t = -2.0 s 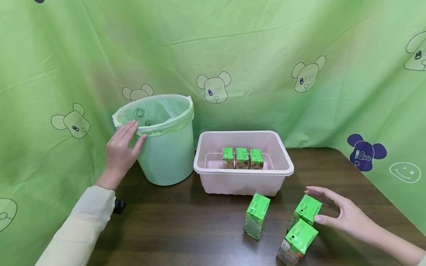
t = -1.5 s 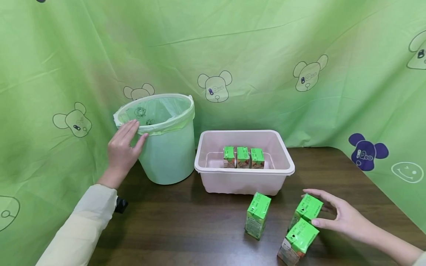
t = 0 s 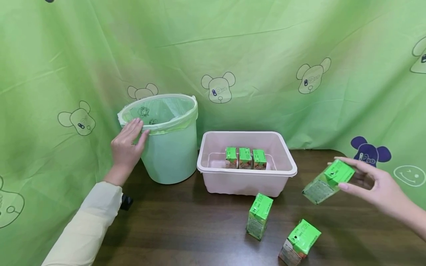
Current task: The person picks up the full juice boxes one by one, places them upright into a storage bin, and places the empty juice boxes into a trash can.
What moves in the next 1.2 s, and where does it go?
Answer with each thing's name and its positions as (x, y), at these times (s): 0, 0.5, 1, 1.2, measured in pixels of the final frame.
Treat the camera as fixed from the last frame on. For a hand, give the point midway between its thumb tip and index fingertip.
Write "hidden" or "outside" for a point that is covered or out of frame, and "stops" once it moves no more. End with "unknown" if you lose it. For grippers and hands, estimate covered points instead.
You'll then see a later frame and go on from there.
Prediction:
green juice box: (328, 182) (321, 148) (280, 121) (263, 110)
right hand: (349, 171) (345, 140) (302, 110) (283, 98)

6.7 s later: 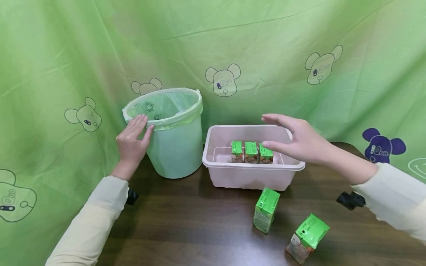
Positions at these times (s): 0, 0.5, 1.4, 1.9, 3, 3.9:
green juice box: (308, 239) (308, 239) (308, 239) (308, 239) (310, 224) (296, 170)
right hand: (274, 130) (307, 153) (326, 209) (327, 224) (328, 212) (316, 156)

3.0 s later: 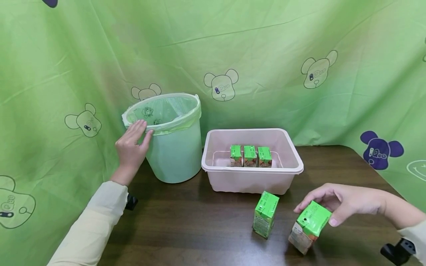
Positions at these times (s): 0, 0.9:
green juice box: (310, 227) (293, 172)
right hand: (327, 215) (313, 158)

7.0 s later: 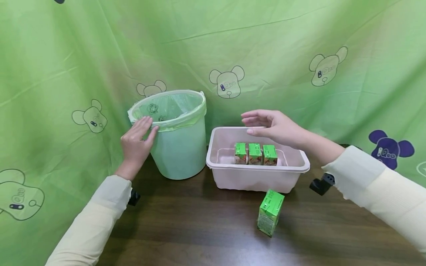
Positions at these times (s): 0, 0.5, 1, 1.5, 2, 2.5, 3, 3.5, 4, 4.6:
green juice box: (270, 213) (270, 213) (270, 213) (270, 213) (270, 212) (270, 213) (269, 213) (266, 211) (259, 201) (245, 178)
right hand: (256, 124) (265, 150) (273, 178) (280, 192) (280, 200) (281, 205) (281, 205) (279, 203) (273, 191) (261, 168)

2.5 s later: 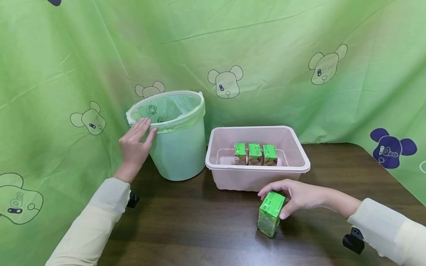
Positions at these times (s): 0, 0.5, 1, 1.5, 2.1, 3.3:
green juice box: (271, 214) (269, 214) (267, 212) (259, 202) (245, 179) (197, 97)
right hand: (282, 206) (282, 206) (280, 203) (274, 192) (261, 169) (215, 88)

